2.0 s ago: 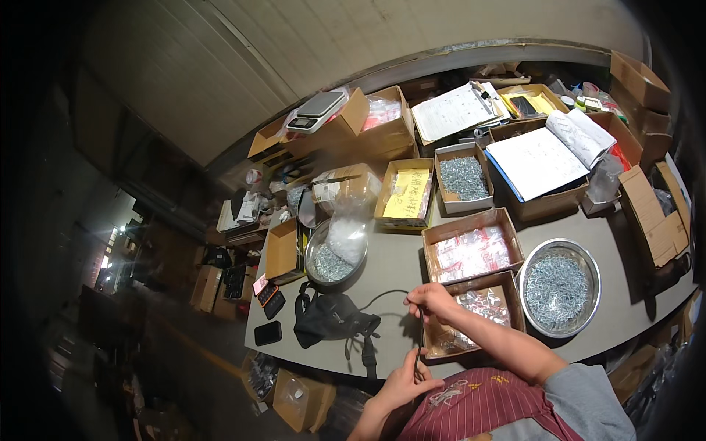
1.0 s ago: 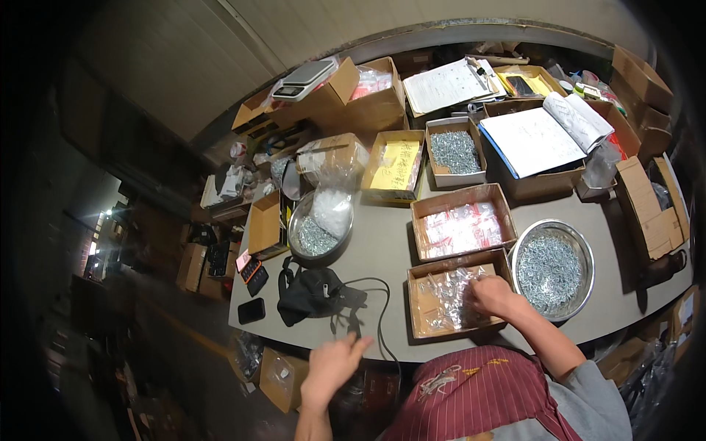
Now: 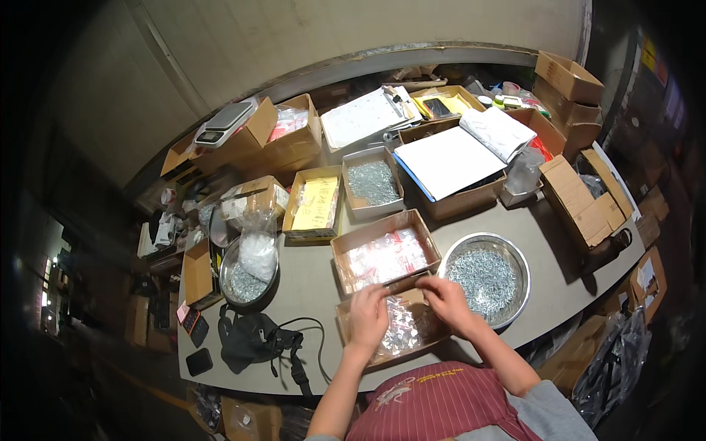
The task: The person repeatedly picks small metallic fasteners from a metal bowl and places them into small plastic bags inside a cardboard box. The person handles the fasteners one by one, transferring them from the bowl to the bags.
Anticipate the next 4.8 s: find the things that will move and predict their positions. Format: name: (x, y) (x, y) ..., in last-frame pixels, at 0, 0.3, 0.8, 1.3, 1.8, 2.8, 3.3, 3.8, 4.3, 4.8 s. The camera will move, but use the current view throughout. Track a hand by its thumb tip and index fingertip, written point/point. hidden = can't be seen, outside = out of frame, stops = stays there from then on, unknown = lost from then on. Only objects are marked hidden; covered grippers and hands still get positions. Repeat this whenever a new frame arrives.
small clear zip bag: hidden hidden (390, 265) (374, 259) (377, 263) (377, 260) (381, 273) (401, 288) (412, 298) (428, 311)
pinch of small silver screws: hidden hidden hidden hidden (479, 303) (477, 296) (475, 301) (474, 300) (472, 300) (464, 299)
left hand: (382, 301)/(386, 293) (383, 267)/(372, 257) (381, 261)/(381, 254) (372, 260)/(373, 254) (382, 264)/(376, 264) (371, 258)/(374, 251) (384, 269)/(380, 272) (401, 283)/(401, 280) (416, 292)/(411, 292) (431, 302)/(420, 303)
right hand: (425, 290)/(421, 282) (406, 260)/(411, 250) (407, 269)/(406, 257) (475, 285)/(478, 265) (474, 304)/(478, 300) (486, 288)/(477, 286) (484, 288)/(474, 293) (483, 290)/(472, 294) (480, 292)/(471, 292) (470, 296)/(462, 291)

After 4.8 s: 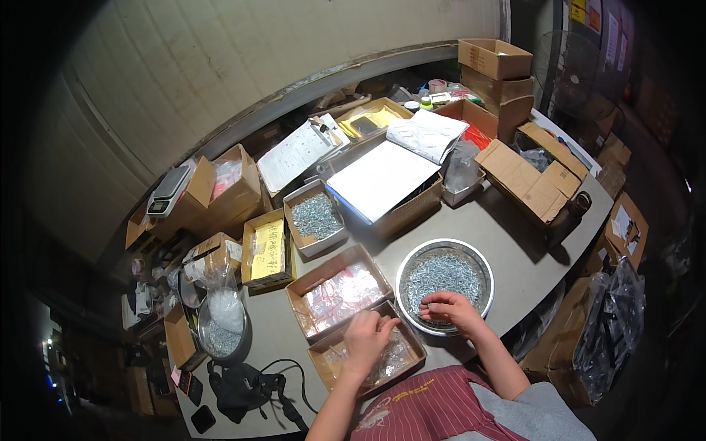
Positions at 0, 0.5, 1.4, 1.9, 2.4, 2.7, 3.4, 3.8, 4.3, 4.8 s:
small clear zip bag: hidden hidden hidden hidden hidden hidden hidden (337, 297) (338, 283) (347, 278)
pinch of small silver screws: (427, 310) (402, 319) (402, 339) (395, 345) (391, 350) hidden hidden hidden hidden hidden
left hand: (393, 321)/(382, 324) (401, 329)/(398, 317) (397, 334)/(396, 327) (391, 325)/(392, 328) (384, 333)/(384, 336) (358, 321)/(363, 316) (344, 287)/(342, 288) (336, 291)/(333, 294) (340, 280)/(332, 277) (346, 274)/(342, 273)
right hand: (432, 305)/(423, 302) (412, 324)/(398, 315) (405, 325)/(407, 317) (395, 331)/(399, 334) (401, 336)/(401, 335) (437, 303)/(444, 294) (451, 294)/(446, 295) (449, 286)/(439, 292) (442, 292)/(438, 296) (441, 293)/(438, 295)

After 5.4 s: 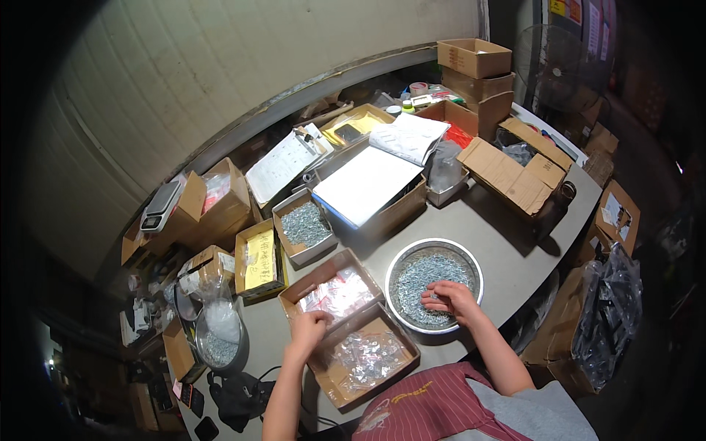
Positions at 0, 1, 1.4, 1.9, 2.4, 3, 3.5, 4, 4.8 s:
small clear zip bag: (329, 319) (323, 315) (318, 317) (318, 320) (321, 319) (336, 319) (389, 331) (407, 325) (408, 327)
pinch of small silver screws: (434, 297) (437, 299) (439, 301) (438, 301) (438, 307) (425, 302) (416, 303) (410, 311) (408, 331)
left hand: (321, 323)/(330, 318) (319, 320)/(322, 312) (317, 320)/(317, 315) (313, 325)/(317, 321) (316, 324)/(320, 317) (338, 318)/(330, 321) (395, 323)/(382, 327) (415, 326)/(406, 318) (409, 326)/(407, 312)
right hand: (437, 288)/(429, 288) (444, 289)/(434, 291) (441, 293)/(434, 293) (435, 300)/(435, 302) (435, 299)/(431, 303) (434, 290)/(423, 297) (422, 297)/(413, 295) (417, 297)/(410, 298) (421, 323)/(412, 317)

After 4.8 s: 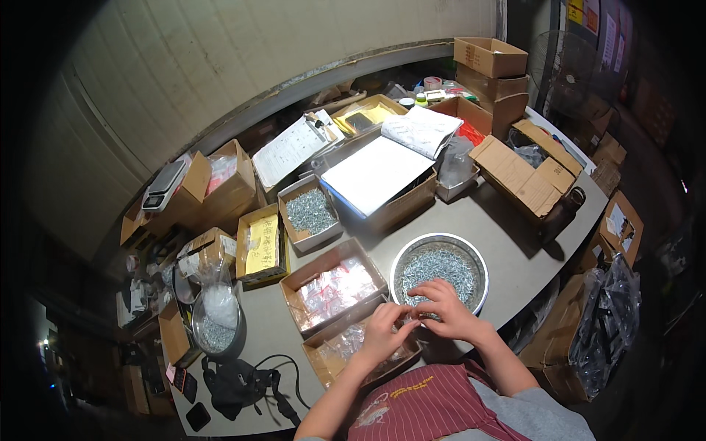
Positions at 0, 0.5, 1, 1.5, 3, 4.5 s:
small clear zip bag: (411, 321) (403, 327) (400, 341) hidden hidden hidden
small clear zip bag: hidden hidden hidden hidden (329, 286) (329, 308)
pinch of small silver screws: (411, 325) (402, 333) (399, 346) hidden hidden hidden
left hand: (413, 321)/(412, 306) (400, 315)/(397, 317) (397, 332)/(392, 333) (354, 282)/(350, 282) (331, 282)/(334, 288) (332, 312)/(332, 308)
right hand: (424, 317)/(416, 311) (409, 320)/(408, 312) (411, 332)/(412, 332) (423, 318)/(431, 308) (440, 297)/(436, 295) (437, 294)/(434, 293)

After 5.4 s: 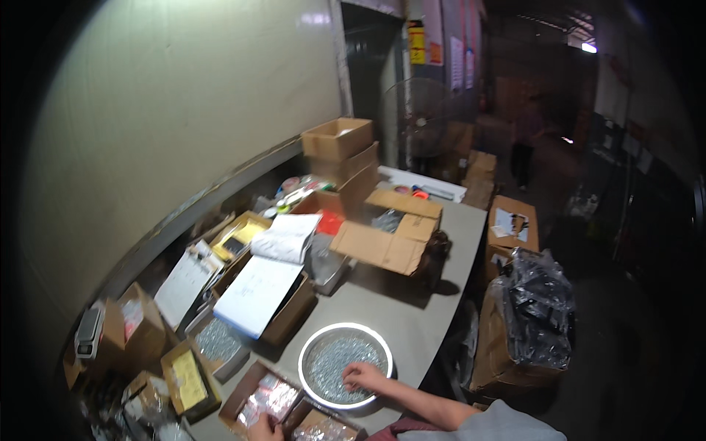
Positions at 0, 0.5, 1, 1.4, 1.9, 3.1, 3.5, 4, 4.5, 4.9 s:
small clear zip bag: (272, 421) (284, 416) (297, 411) (323, 408) (344, 395) (346, 388) (339, 394) (340, 405) (332, 414) (324, 430)
pinch of small silver screws: (350, 379) (346, 377) (351, 378) (348, 375) (340, 381) (344, 380) (341, 398) (343, 410) (336, 418) (329, 435)
left hand: (281, 418)/(275, 415) (274, 422)/(271, 419) (295, 412)/(291, 409) (332, 403)/(320, 408) (352, 395)/(341, 392) (349, 390)/(339, 385) (343, 398)/(334, 386) (329, 399)/(331, 401) (320, 409)/(322, 413) (309, 425)/(310, 427)
right hand: (345, 379)/(343, 377) (341, 379)/(340, 378) (346, 376)/(343, 376) (353, 364)/(344, 369) (345, 367)/(337, 369) (349, 377)/(341, 373) (347, 392)/(344, 387) (338, 396)/(336, 392) (330, 408)/(331, 411) (321, 418)/(325, 420)

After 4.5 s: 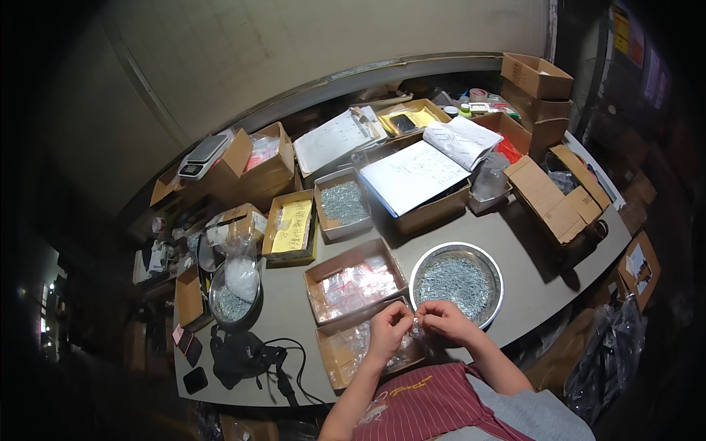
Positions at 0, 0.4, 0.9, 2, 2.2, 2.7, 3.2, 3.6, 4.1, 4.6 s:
black cable: (303, 358) (303, 358) (304, 373) (312, 380) (312, 380) (312, 380) (312, 380) (312, 380) (312, 380) hidden
cardboard box of filled bags: (372, 344) (372, 344) (372, 344) (372, 344) (372, 344) (372, 344) (372, 344) (372, 344) (372, 344) (346, 373)
small clear zip bag: (417, 327) (397, 337) hidden hidden hidden hidden hidden hidden hidden hidden
pinch of small silver screws: (417, 333) (398, 344) hidden hidden hidden hidden hidden hidden hidden hidden
left hand: (411, 316)/(409, 321) (386, 325)/(387, 327) (330, 379)/(323, 368) (404, 401)/(404, 402) (403, 399)/(402, 400) (396, 395)/(395, 396) (391, 396)/(389, 396) (384, 397)/(383, 396) (339, 396)/(329, 390) (353, 411)/(347, 411)
right hand: (420, 321)/(418, 324) (404, 325)/(405, 329) (480, 271)/(480, 257) (507, 294)/(508, 283) (506, 293)/(506, 282) (515, 306)/(514, 296) (515, 295)/(514, 284) (506, 283)/(507, 276) (522, 290)/(518, 285) (400, 297)/(384, 290)

